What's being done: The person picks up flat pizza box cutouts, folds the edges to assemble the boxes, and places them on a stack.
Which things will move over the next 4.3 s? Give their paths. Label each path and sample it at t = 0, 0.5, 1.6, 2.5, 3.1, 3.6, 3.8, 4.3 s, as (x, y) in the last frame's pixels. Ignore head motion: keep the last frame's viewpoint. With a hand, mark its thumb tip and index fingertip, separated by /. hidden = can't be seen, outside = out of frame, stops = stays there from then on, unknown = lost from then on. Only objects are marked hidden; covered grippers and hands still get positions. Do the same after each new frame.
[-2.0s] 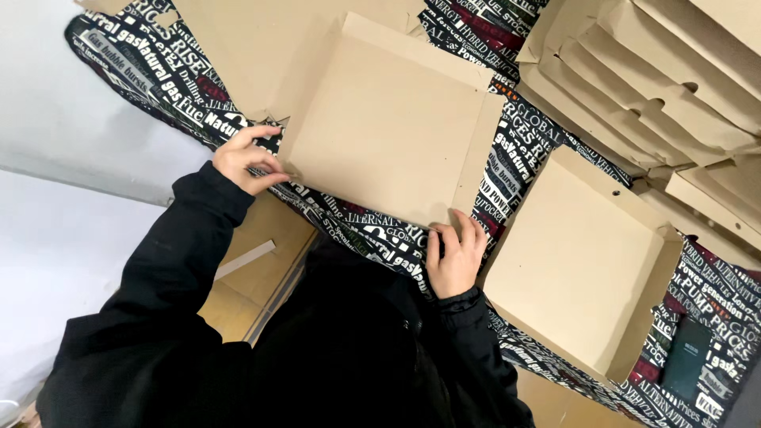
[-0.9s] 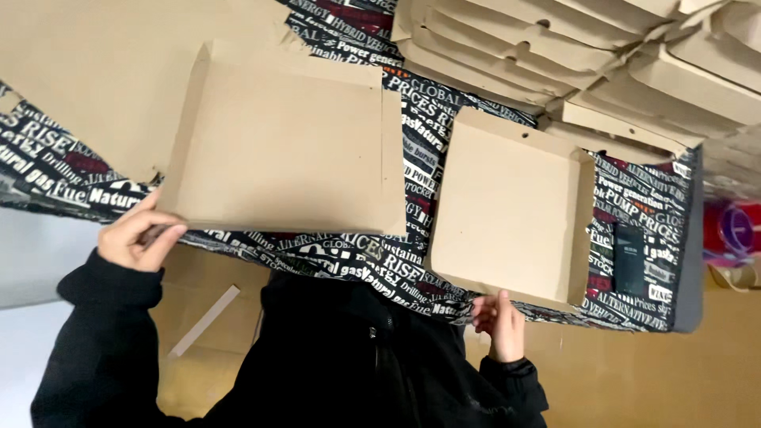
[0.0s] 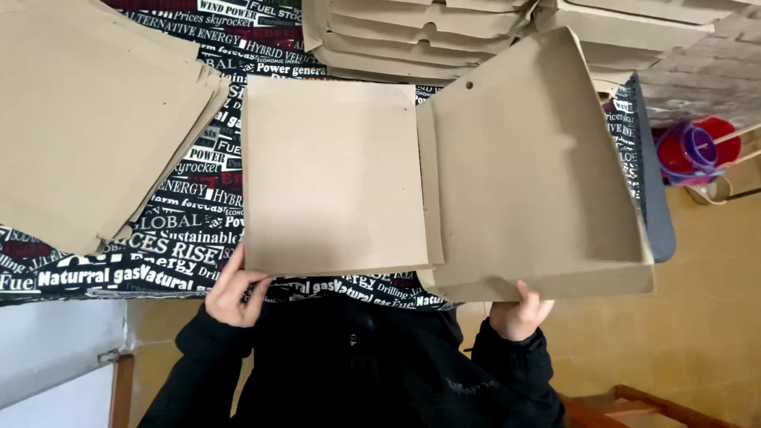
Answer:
brown cardboard pizza box base: (337, 178) (349, 198) (379, 183) (383, 178) hidden hidden hidden hidden
brown cardboard pizza box lid with hole: (529, 172) (538, 167) (536, 147) (479, 150) (396, 179) (402, 176) (405, 176) (399, 178)
left hand: (271, 271)/(271, 273) (274, 287)/(271, 288) (312, 270)/(301, 271) (319, 262)/(307, 256) (334, 255)/(318, 217) (331, 259)/(324, 216) (322, 239)/(330, 216) (316, 253)/(327, 229)
right hand: (513, 280)/(539, 260) (534, 252)/(563, 244) (515, 226)/(548, 218) (451, 256)/(484, 233) (354, 277)/(356, 240) (477, 233)/(511, 213) (477, 231)/(490, 218) (470, 233)/(483, 219)

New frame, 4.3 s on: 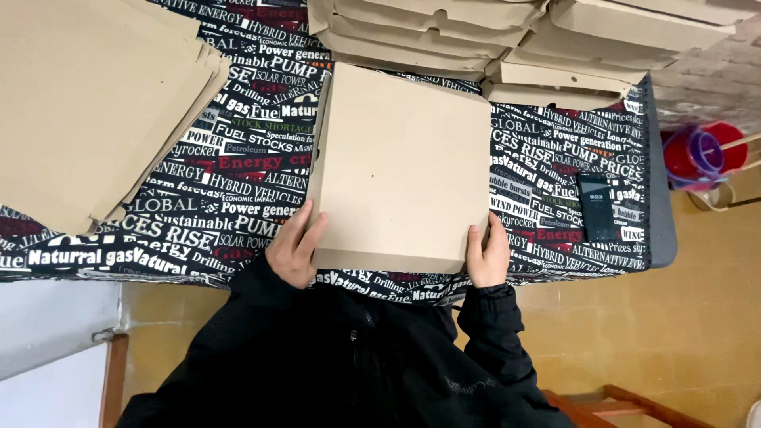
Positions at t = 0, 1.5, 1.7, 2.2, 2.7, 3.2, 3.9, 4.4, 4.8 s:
brown cardboard pizza box base: hidden hidden hidden (379, 53) (376, 56) (378, 63) (384, 65) (374, 68) (360, 83)
brown cardboard pizza box lid with hole: (404, 166) (394, 172) (389, 174) (380, 183) (378, 184) (383, 186) (379, 190) (378, 190) (367, 202)
left hand: (317, 239)/(328, 215) (334, 211)/(325, 196) (318, 216)/(318, 196) (297, 242)/(285, 201) (293, 226)/(283, 230) (280, 217)/(284, 227) (257, 226)/(293, 232) (281, 222)/(272, 214) (247, 123)/(261, 66)
right hand: (474, 226)/(488, 212) (464, 228)/(480, 208) (464, 232)/(483, 209) (475, 231)/(471, 219) (476, 237)/(481, 222) (475, 237)/(479, 218) (475, 236)/(478, 220) (472, 242)/(473, 224) (465, 244)/(462, 224)

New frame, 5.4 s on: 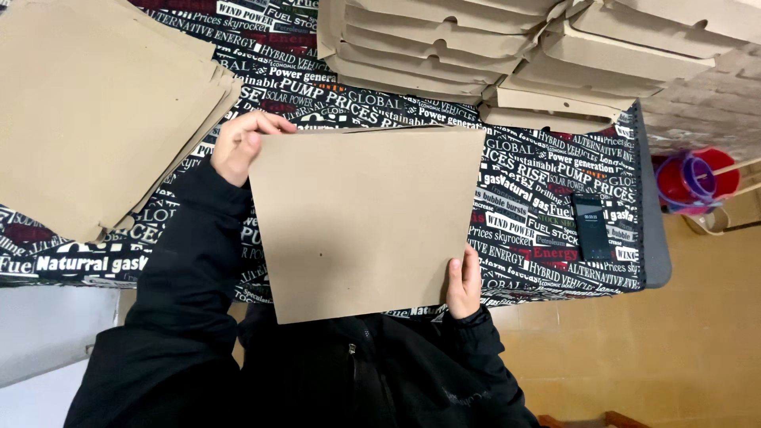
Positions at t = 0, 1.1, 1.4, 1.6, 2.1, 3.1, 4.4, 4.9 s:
brown cardboard pizza box lid with hole: (363, 222) (359, 218) (361, 213) (378, 194) (523, 42) outside outside outside
brown cardboard pizza box base cutout: (97, 113) (97, 113) (97, 113) (97, 113) (97, 113) (97, 113) (39, 105) (49, 104)
left hand: (256, 132)/(284, 139) (262, 137)/(267, 139) (251, 106)/(278, 111) (273, 60)/(294, 74) outside outside (158, 169)/(142, 180) (141, 165)/(151, 157)
right hand: (460, 260)/(457, 239) (456, 262)/(456, 241) (460, 260)/(457, 241) (477, 258)/(487, 231) (636, 147)/(671, 100) outside (407, 220)/(406, 203) (406, 219)/(403, 205)

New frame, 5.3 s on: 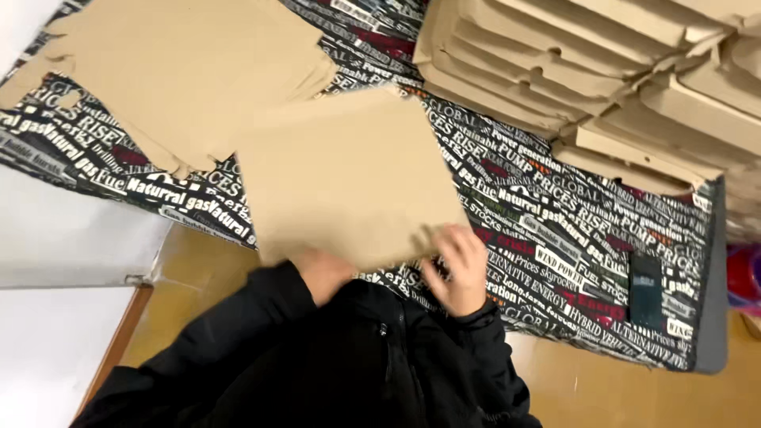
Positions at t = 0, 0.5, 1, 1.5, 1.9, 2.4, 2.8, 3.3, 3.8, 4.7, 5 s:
brown cardboard pizza box base cutout: (351, 184) (464, 208) (483, 194) (491, 194) (485, 194) (480, 190) (480, 191) (478, 201) (477, 184) (476, 177) (490, 214)
left hand: (350, 269)/(357, 265) (361, 292)/(375, 271) (378, 253)/(377, 251) (406, 262)/(406, 245) (385, 247)/(379, 244) (389, 242)/(380, 242) (379, 248)/(379, 225) (379, 260)/(377, 259) (386, 236)/(379, 233) (304, 174)/(294, 154) (243, 156)/(218, 153)
right hand: (420, 255)/(430, 232) (451, 297)/(449, 289) (471, 275)/(467, 271) (464, 277)/(460, 272) (460, 281)/(460, 271) (504, 287)/(512, 283) (498, 292)/(520, 277) (501, 303)/(504, 297) (502, 282)/(504, 277) (497, 286)/(531, 270) (492, 286)/(505, 274)

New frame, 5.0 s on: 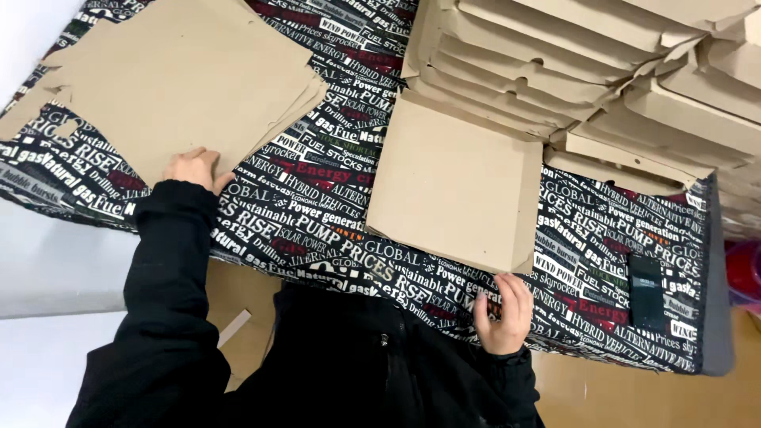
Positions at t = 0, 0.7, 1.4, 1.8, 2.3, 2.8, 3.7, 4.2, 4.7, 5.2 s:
brown cardboard pizza box lid cutout with hole: (188, 89) (219, 137) (227, 157) (348, 179) (345, 169) (354, 167) (353, 176) (346, 180) (363, 184) (368, 189)
left hand: (234, 175)/(209, 172) (263, 215)/(264, 211) (244, 272)/(236, 262) (265, 281)/(263, 270) (307, 252)/(309, 250) (324, 259)/(317, 248) (338, 294)/(325, 297) (386, 300)/(375, 278) (240, 234)/(249, 209) (241, 234)/(258, 228)
right hand: (485, 291)/(497, 278) (365, 261)/(361, 238) (277, 231)/(285, 212) (334, 261)/(343, 239) (354, 239)/(367, 233) (348, 247)/(361, 242) (422, 273)/(447, 238) (393, 259)/(411, 228) (456, 240)/(476, 214) (460, 241)/(475, 214)

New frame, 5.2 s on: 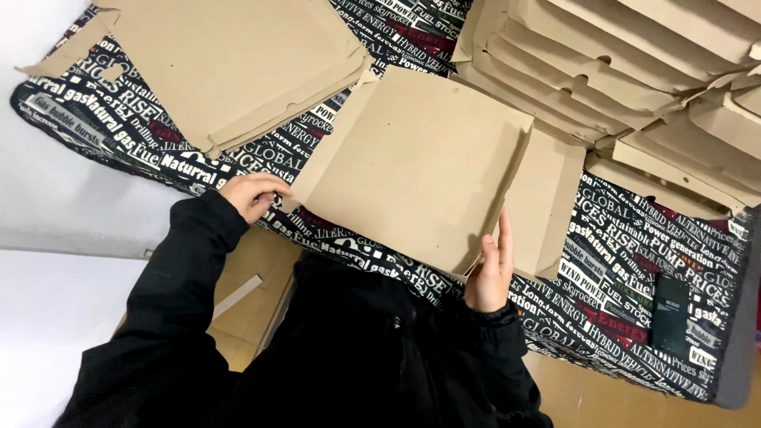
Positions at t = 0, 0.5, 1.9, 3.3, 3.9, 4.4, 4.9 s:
brown cardboard pizza box base cutout: (543, 204) (543, 204) hidden (536, 186) (512, 196) hidden hidden
brown cardboard pizza box lid cutout with hole: (410, 170) (411, 169) (522, 193) (759, 287) (610, 192) (492, 203) (502, 207)
left hand: (271, 199)/(289, 195) (301, 207)/(295, 199) (395, 246)/(399, 246) (397, 224)/(397, 226) (405, 244)/(402, 240) (402, 236)/(398, 207) (390, 262)/(398, 197)
right hand: (491, 236)/(511, 211) (490, 235)/(508, 212) (572, 357)/(569, 295) (695, 361)/outside (544, 290)/(597, 263) (425, 269)/(430, 222) (405, 278)/(432, 230)

